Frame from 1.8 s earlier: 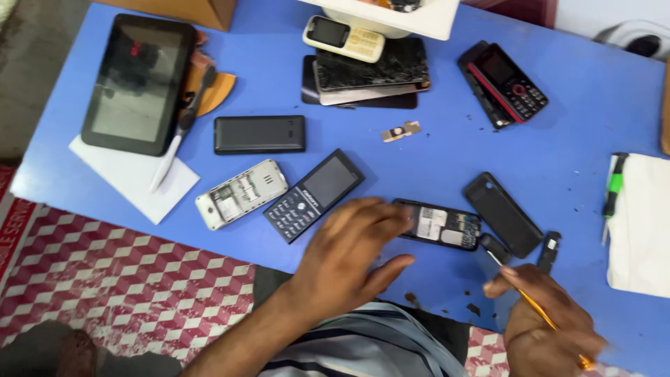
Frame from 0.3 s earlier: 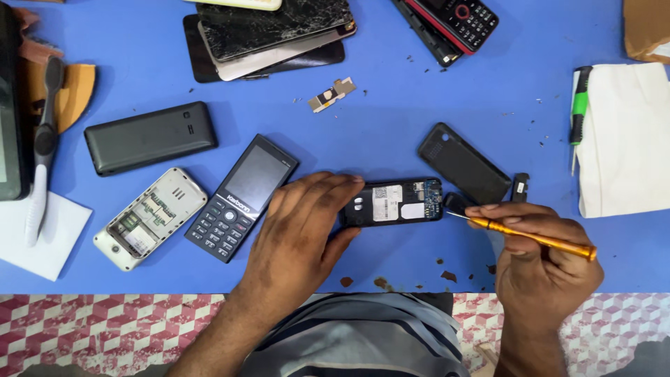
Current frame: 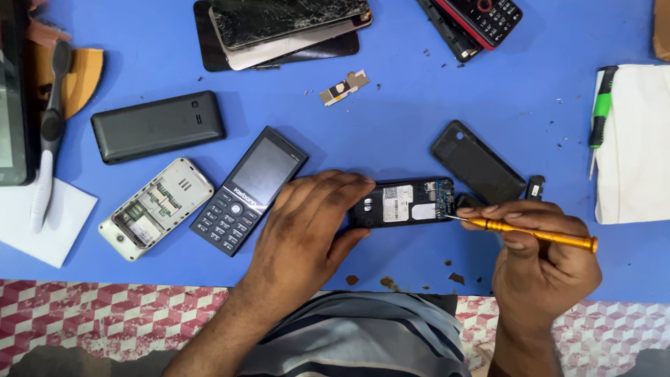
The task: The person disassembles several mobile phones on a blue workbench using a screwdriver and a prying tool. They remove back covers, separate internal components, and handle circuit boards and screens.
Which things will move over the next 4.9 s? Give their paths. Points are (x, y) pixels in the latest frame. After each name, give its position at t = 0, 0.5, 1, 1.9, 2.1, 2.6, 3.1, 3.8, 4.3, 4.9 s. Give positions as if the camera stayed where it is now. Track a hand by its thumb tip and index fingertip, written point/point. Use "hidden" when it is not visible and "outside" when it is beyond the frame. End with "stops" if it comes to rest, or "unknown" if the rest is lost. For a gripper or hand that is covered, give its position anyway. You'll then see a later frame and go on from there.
orange precision screwdriver: (521, 231) (508, 238) (498, 258) (493, 275) (511, 250) (498, 213) (493, 206) (484, 221) (508, 256) (505, 236)
left hand: (367, 237)/(368, 185) (365, 243)/(368, 187) (367, 242)/(368, 192) (366, 242)/(373, 191) (365, 246)/(376, 196) (367, 245)/(381, 199) (370, 245)/(380, 195) (364, 242)/(383, 199) (368, 244)/(380, 199) (367, 244)/(376, 199)
right hand: (517, 224)/(516, 219) (493, 229)/(495, 229) (463, 245)/(477, 237) (462, 257)/(478, 248) (495, 243)/(502, 232) (485, 206)/(493, 201) (479, 198)/(524, 183) (471, 216)/(532, 184) (495, 245)/(556, 239) (497, 228)/(540, 222)

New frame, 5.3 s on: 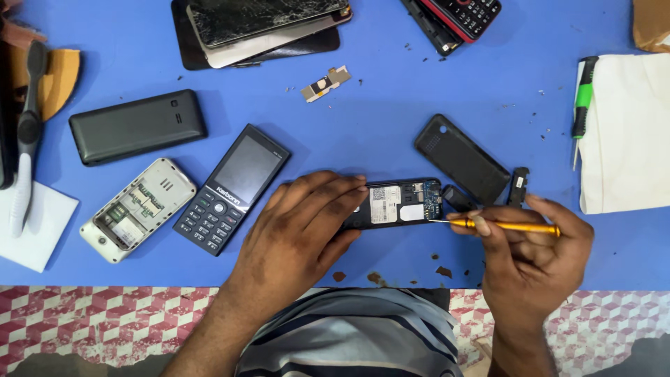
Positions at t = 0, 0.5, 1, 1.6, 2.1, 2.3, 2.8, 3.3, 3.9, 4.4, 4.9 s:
orange precision screwdriver: (496, 225) (494, 212) (487, 220) (484, 222) (480, 226) (496, 240) (501, 231) (473, 227) (470, 228) (468, 235) (484, 264)
black phone body with exposed blue circuit board: (390, 202) (393, 205) (392, 210) (392, 212) (399, 215) (402, 218) (401, 222) (398, 226) (393, 225) (392, 223) (388, 222)
black plastic inner phone frame: (375, 203) (377, 206) (375, 208) (377, 210) (386, 212) (389, 215) (387, 219) (384, 223) (379, 222) (378, 220) (374, 220)
left hand: (356, 240)/(360, 192) (357, 241)/(362, 194) (354, 240)/(360, 194) (348, 240)/(367, 201) (352, 238)/(375, 203) (358, 237)/(377, 208) (360, 239)/(376, 209) (360, 241)/(378, 208) (369, 254)/(378, 207) (369, 255)/(377, 205) (365, 254)/(380, 201)
right hand: (489, 216)/(532, 206) (486, 204)/(527, 177) (484, 209)/(518, 177) (482, 212)/(511, 186) (480, 216)/(508, 191) (494, 226)/(528, 210) (506, 221)/(544, 214) (469, 219)/(500, 200) (468, 219)/(493, 211) (469, 230)/(480, 225) (485, 251)/(505, 247)

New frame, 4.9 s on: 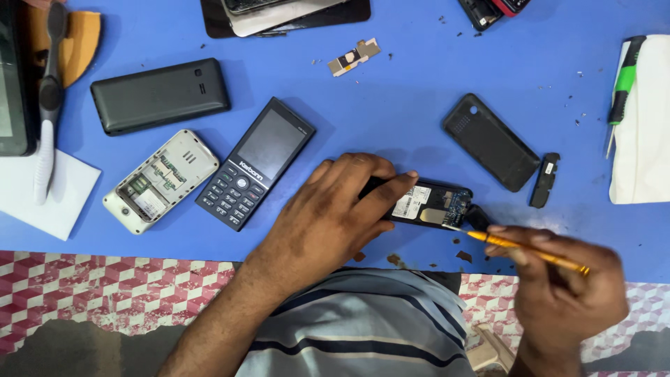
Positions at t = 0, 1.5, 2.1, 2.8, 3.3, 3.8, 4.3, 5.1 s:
orange precision screwdriver: (518, 249) (521, 246) (516, 237) (517, 234) (515, 230) (502, 265) (446, 259) (456, 237)
left hand: (391, 235)/(411, 179) (396, 237)/(410, 183) (393, 237)/(406, 182) (393, 236)/(405, 184) (392, 238)/(405, 180) (374, 246)/(397, 184) (372, 242)/(396, 192) (374, 244)/(383, 190)
right hand: (521, 237)/(543, 233) (530, 235)/(550, 241) (523, 227)/(535, 230) (525, 217)/(530, 218) (530, 216)/(533, 217) (511, 258)/(528, 257) (447, 261)/(468, 258) (458, 235)/(480, 227)

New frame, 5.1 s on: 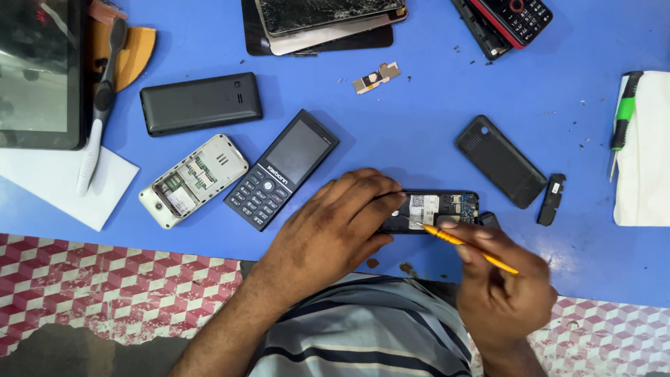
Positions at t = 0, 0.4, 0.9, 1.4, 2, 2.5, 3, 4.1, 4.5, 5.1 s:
orange precision screwdriver: (464, 245) (461, 241) (462, 235) (470, 222) (466, 223) (469, 225) (541, 229) (578, 225) (574, 229) (529, 244)
left hand: (389, 249)/(400, 200) (386, 251)/(407, 196) (390, 251)/(399, 207) (388, 244)/(398, 200) (391, 233)/(402, 193) (390, 238)/(400, 194) (397, 244)/(403, 194) (397, 233)/(420, 197) (402, 236)/(415, 208) (382, 249)/(408, 199)
right hand: (466, 243)/(486, 237) (470, 240)/(489, 231) (466, 235)/(484, 225) (475, 220)/(493, 208) (478, 223)/(496, 209) (481, 226)/(498, 210) (562, 224)/(610, 221) (602, 225)/(626, 207) (598, 227)/(618, 211) (550, 240)/(589, 220)

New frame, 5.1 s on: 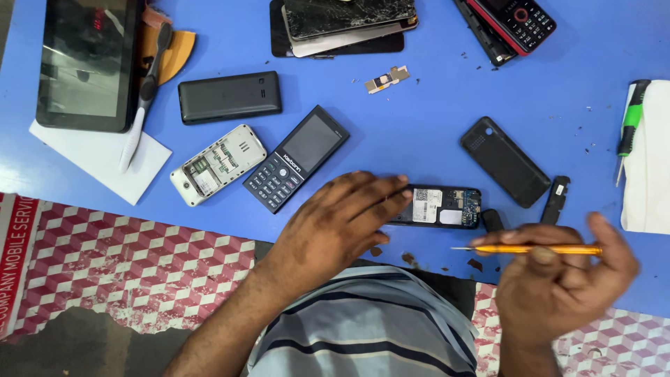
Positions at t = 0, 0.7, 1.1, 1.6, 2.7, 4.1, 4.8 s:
orange precision screwdriver: (529, 249) (524, 245) (615, 259) (599, 254) (552, 229) (553, 210) outside
black plastic inner phone frame: (415, 204) (407, 206) (409, 206) (414, 207) (407, 215) (412, 209) (428, 163)
left hand: (382, 249)/(407, 199) (379, 235)/(394, 208) (381, 234)/(399, 209) (390, 239)/(397, 185) (380, 237)/(386, 205) (407, 237)/(408, 186) (411, 172)/(402, 155)
right hand: (548, 244)/(589, 226) (562, 237)/(599, 219) (625, 248)/(648, 229) (584, 243)/(640, 222) (601, 235)/(596, 221) (531, 219)/(579, 207) outside

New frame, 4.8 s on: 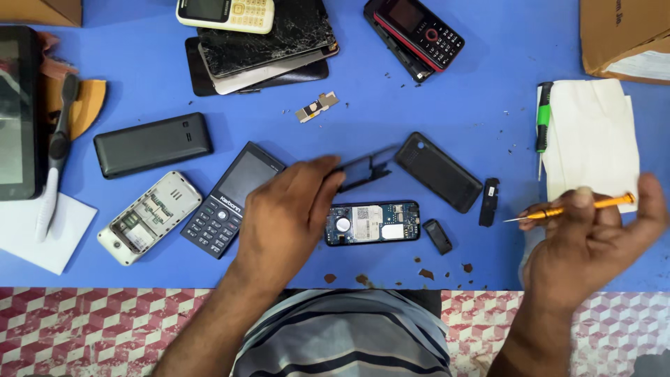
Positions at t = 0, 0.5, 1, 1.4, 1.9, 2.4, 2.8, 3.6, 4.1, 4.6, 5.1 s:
orange precision screwdriver: (571, 209) (508, 166) (520, 173) (533, 180) stops
black phone body with exposed blue circuit board: (372, 223) (372, 223) (372, 223) (372, 223) (372, 223) (372, 223) (372, 223) (372, 223) (372, 223) (372, 223) (347, 175)
black plastic inner phone frame: (359, 171) (358, 167) (358, 161) (358, 161) (358, 161) (358, 161) (358, 161) (358, 161) (358, 161) (358, 161) (346, 137)
grey and white toothbrush: (57, 155) (57, 155) (57, 155) (57, 155) (53, 177) (144, 169) (473, 259) (470, 200) (467, 203) (408, 209) (377, 220)
white phone with open back: (150, 218) (150, 218) (150, 218) (150, 218) (150, 218) (150, 218) (150, 218) (150, 218) (142, 214) (132, 209) (285, 235)
left hand: (341, 181)/(331, 166) (344, 186)/(332, 164) (214, 245)/(196, 237) (35, 216)/outside (65, 245)/(46, 243) (147, 257)/(118, 251) (385, 295)/(377, 281) (315, 262)/(304, 235) (125, 255)/(73, 224) (112, 256)/(42, 226) (262, 275)/(231, 241)
right hand: (579, 192)/(631, 179) (489, 174)/(506, 152) (483, 175)/(496, 157) (528, 208)/(539, 194) (567, 215)/(573, 206) (568, 205)/(574, 196) (453, 266)/(438, 232) (438, 207)/(442, 177) (433, 217)/(430, 190) (398, 215)/(396, 192) (360, 223)/(356, 201)

